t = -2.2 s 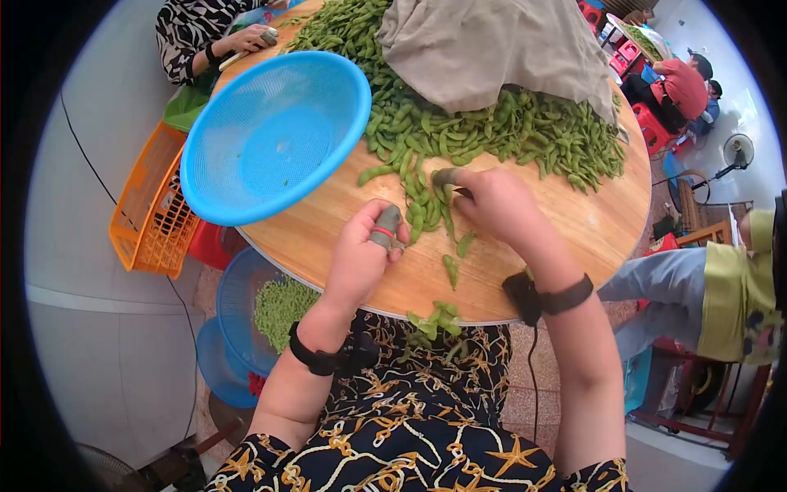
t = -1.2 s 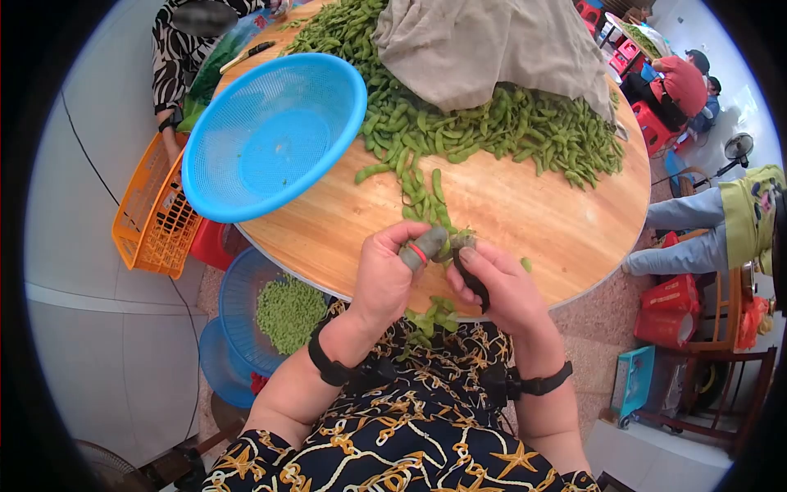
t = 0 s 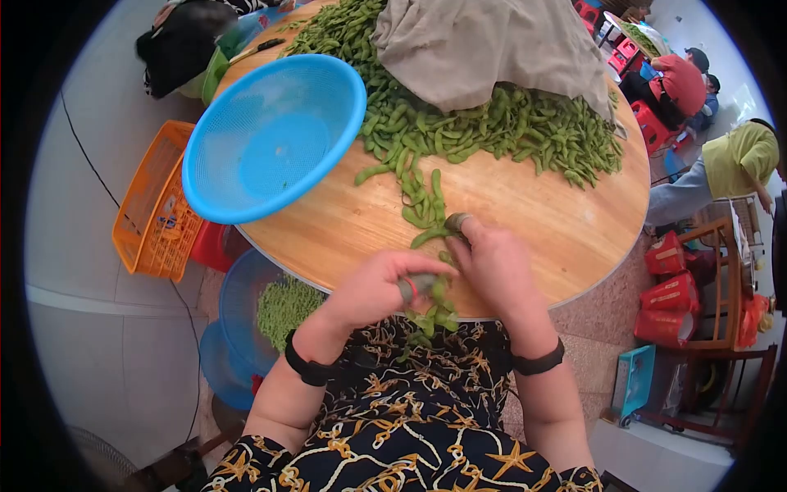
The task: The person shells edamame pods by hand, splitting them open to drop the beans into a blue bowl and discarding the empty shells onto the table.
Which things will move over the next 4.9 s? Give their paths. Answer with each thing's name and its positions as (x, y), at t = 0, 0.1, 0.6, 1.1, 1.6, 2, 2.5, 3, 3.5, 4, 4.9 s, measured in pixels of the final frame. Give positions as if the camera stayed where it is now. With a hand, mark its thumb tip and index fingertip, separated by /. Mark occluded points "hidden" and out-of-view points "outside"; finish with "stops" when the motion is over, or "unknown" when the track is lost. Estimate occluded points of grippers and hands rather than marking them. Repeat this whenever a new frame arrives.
small black-handled knife: (462, 239) (468, 238) (464, 282) (465, 289) (475, 265) (482, 247) (478, 249) (473, 252) (460, 250) (477, 240) (500, 225)
green edamame pod: (439, 290) (446, 315) hidden hidden hidden hidden hidden hidden hidden hidden hidden
green edamame pod: (430, 235) (450, 227) (422, 229) (427, 235) (443, 226) (452, 237) (451, 247) (438, 225) (419, 279) hidden hidden
handful of shelled green beans: hidden hidden hidden hidden (415, 241) (424, 249) (428, 258) (402, 224) (388, 252) hidden hidden
left hand: (427, 273)/(445, 263) (441, 295)/(455, 284) (428, 234)/(432, 228) (436, 244)/(442, 248) (450, 246)/(448, 209) (451, 252)/(459, 219) (456, 257)/(461, 212) (430, 232)/(430, 222) (408, 262)/(420, 252) (273, 306)/(274, 294) (452, 318)/(479, 301)
right hand: (457, 238)/(461, 231) (457, 235)/(463, 232) (461, 260)/(454, 283) (456, 259)/(457, 278) (461, 245)/(457, 251) (454, 246)/(465, 245) (463, 239)/(465, 255) (457, 216)/(455, 225) (434, 248)/(433, 255) (395, 164)/(398, 147) (489, 225)/(501, 218)

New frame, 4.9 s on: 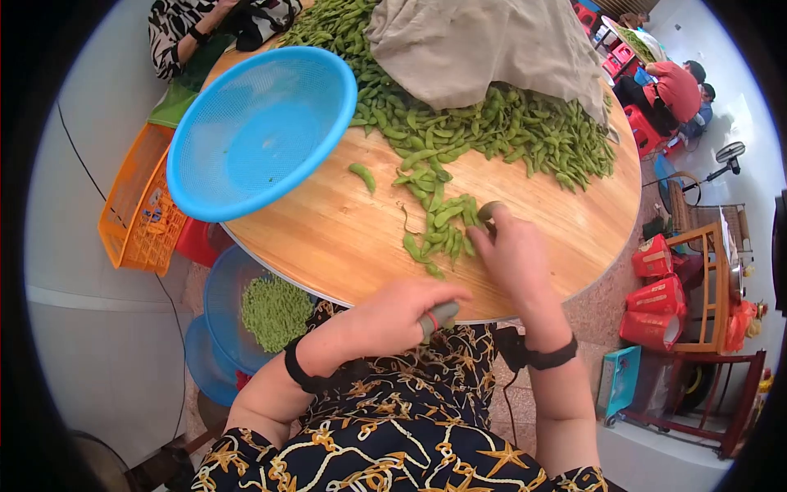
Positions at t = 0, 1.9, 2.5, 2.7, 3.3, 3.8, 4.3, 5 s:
blue plastic colander: (262, 134) (419, 80) (641, 145) (455, 86) (655, 139) (645, 155) (639, 151) (639, 151)
small black-handled knife: (489, 228) hidden hidden hidden hidden hidden hidden (444, 287)
green edamame pod: hidden hidden hidden hidden (450, 261) (450, 253) (425, 217) (415, 237)
left hand: (440, 321)/(467, 305) (423, 243)/(434, 236) (450, 249)/(451, 236) (449, 279)/(447, 261) (454, 273)/(455, 263) (458, 261)/(461, 250) (429, 226)/(436, 215) (419, 233)/(422, 225)
right hand: (478, 227)/(491, 220) (560, 157)/(552, 143) (665, 230)/(663, 230) (583, 162)/(577, 156) (678, 212)/(681, 216) (665, 199)/(662, 202) (492, 255)/(477, 248) (434, 261)/(431, 279)

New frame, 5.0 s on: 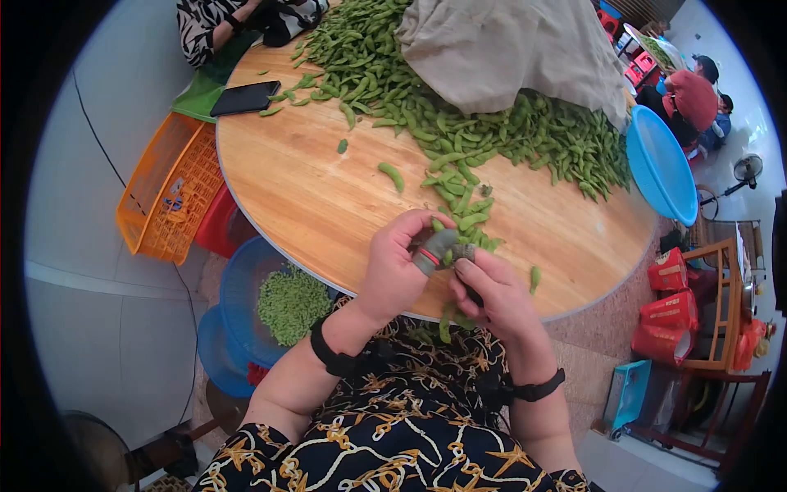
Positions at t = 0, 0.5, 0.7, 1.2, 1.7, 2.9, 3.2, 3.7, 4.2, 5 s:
small black-handled knife: (469, 289) (478, 254) (479, 259) (481, 271) (484, 286) (476, 278) (471, 278) (477, 263) (490, 254) (489, 270)
green edamame pod: (443, 239) (443, 224) (452, 223) (455, 240) (449, 268) hidden hidden hidden hidden hidden
green edamame pod: hidden hidden hidden hidden hidden (444, 234) (446, 231) (455, 244) (456, 238) (463, 242)
left hand: (447, 234)/(450, 227) (453, 244)/(446, 227) (452, 237)/(458, 217) (457, 259)/(470, 211) (456, 254)/(457, 247) (446, 233)/(445, 231) (452, 240)/(449, 234) (460, 254)/(451, 234) (452, 247)/(462, 224) (452, 251)/(453, 231)
right hand: (461, 263)/(456, 281) (461, 249)/(465, 258) (465, 242)/(467, 265) (467, 238)/(465, 246) (469, 241)/(465, 256) (473, 255)/(465, 277) (464, 251)/(458, 269) (459, 262)/(462, 265) (467, 251)/(468, 265) (466, 259)/(471, 265)

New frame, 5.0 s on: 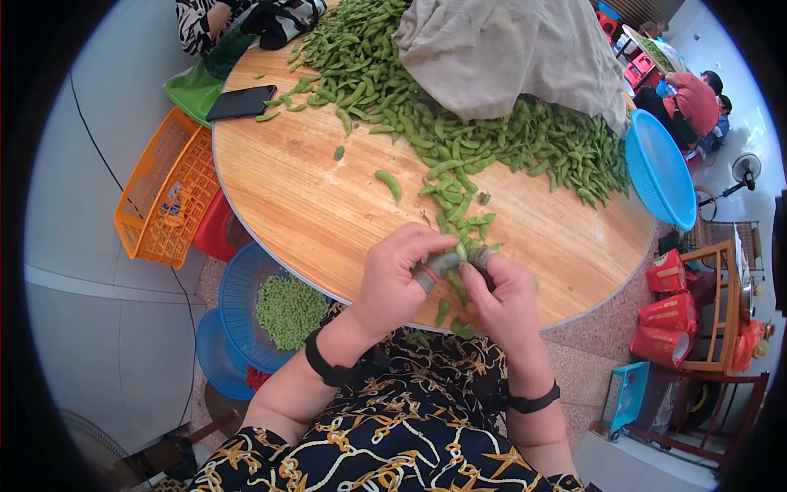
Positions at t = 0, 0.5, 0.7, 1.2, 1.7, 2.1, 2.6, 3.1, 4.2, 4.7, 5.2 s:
small black-handled knife: (487, 280) (506, 279) (513, 278) (512, 278) (484, 299) (490, 307) (495, 303) (503, 267) (512, 299) (517, 280) (516, 295)
green edamame pod: (461, 253) (412, 326) (385, 379) hidden hidden hidden hidden hidden hidden hidden hidden
green edamame pod: hidden hidden hidden (485, 260) (461, 252) (470, 275) (472, 261) (472, 267) hidden (451, 378) hidden
handful of shelled green beans: (413, 251) (407, 253) (404, 254) (445, 264) (444, 264) (443, 263) (442, 263) hidden hidden (423, 263) (423, 260)
left hand: (450, 262)/(451, 242) (425, 247)/(430, 244) (409, 231)/(420, 226) (472, 267)/(477, 254) (461, 257)/(455, 248) (464, 274)/(472, 273) (467, 276)/(474, 258) (466, 279)/(466, 272) (478, 291)/(496, 271) (434, 241)/(437, 234) (465, 264)/(474, 241)
right hand: (464, 270)/(469, 275) (446, 312)/(452, 312) (491, 271)/(495, 261) (488, 279)/(491, 276) (483, 275)/(475, 299) (483, 275)/(472, 289) (483, 272)/(477, 282) (479, 262)/(482, 269) (501, 256)/(499, 264) (489, 304)/(483, 306) (497, 263)/(488, 268)

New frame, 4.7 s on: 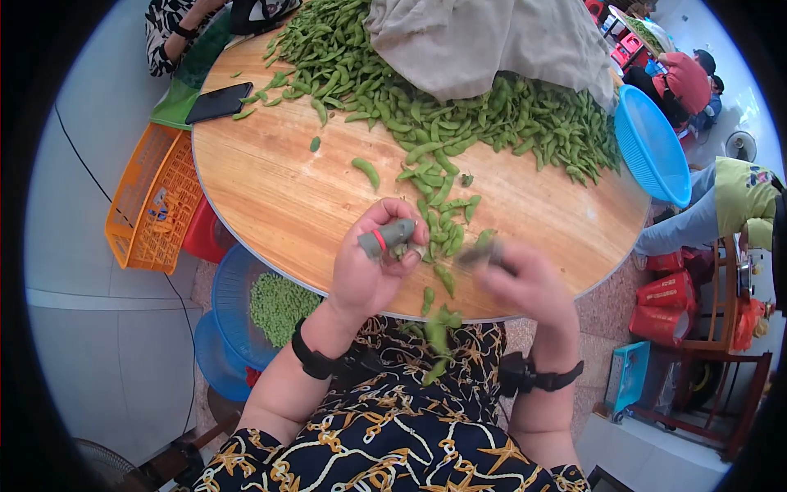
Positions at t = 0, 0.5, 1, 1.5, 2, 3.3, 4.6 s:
small black-handled knife: (502, 264) (503, 280) (468, 286) (473, 268) (484, 251) (489, 260) (471, 272)
green edamame pod: hidden (462, 242) (446, 252) (446, 252) hidden (454, 247) (437, 253)
left hand: (410, 227)/(413, 219) (445, 249)/(454, 225) (437, 246)/(436, 233) (455, 258)/(450, 247) (449, 267)/(461, 220) (421, 275)/(423, 242) (437, 265)/(440, 249)
right hand: (472, 291)/(466, 293) (480, 247)/(471, 253) (465, 261)/(458, 285) (452, 261)/(451, 264) (461, 248)/(458, 246) (462, 260)/(470, 253) (448, 268)/(450, 282)

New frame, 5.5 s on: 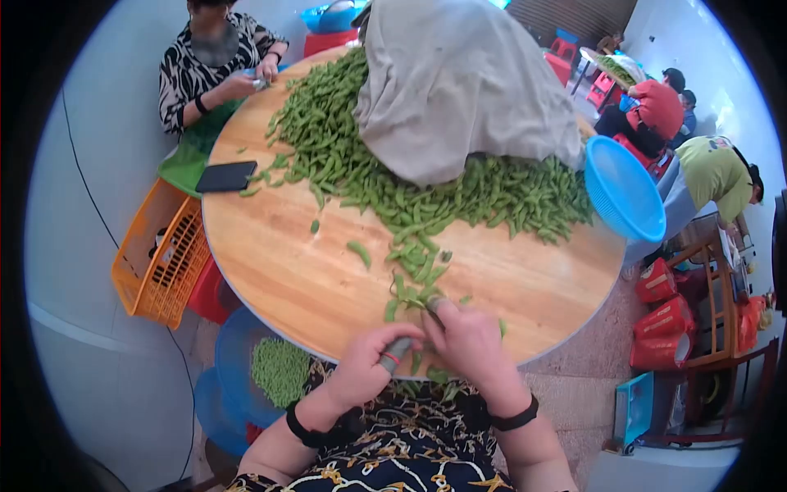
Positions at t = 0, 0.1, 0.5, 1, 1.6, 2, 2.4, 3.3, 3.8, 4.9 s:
small black-handled knife: (435, 320) (450, 328) (458, 324) (451, 335) (443, 348) (453, 322) (451, 324) (448, 326) hidden (435, 339)
green edamame pod: (416, 300) (421, 309) (437, 308) (425, 313) (420, 330) (415, 302) (422, 304) hidden hidden hidden
green edamame pod: hidden hidden hidden hidden hidden hidden hidden hidden (415, 329) (420, 313)
handful of shelled green beans: hidden (386, 328) hidden hidden hidden hidden (404, 314) hidden hidden hidden
left hand: (416, 358)/(429, 347) (407, 326)/(411, 307) (431, 329)/(429, 312) (415, 316)/(411, 307) (414, 312)/(421, 311) (427, 320)/(423, 306) (427, 324)/(435, 297) (403, 332)/(420, 333) (383, 317)/(395, 315) (408, 305)/(414, 299)
right hand: (428, 318)/(442, 318) (436, 322)/(449, 322) (442, 321)/(451, 320) (431, 324)/(426, 342) (434, 327)/(429, 341) (436, 318)/(433, 329) (438, 315)/(439, 327) (431, 326)/(424, 314) (438, 349)/(450, 343) (428, 317)/(427, 339)

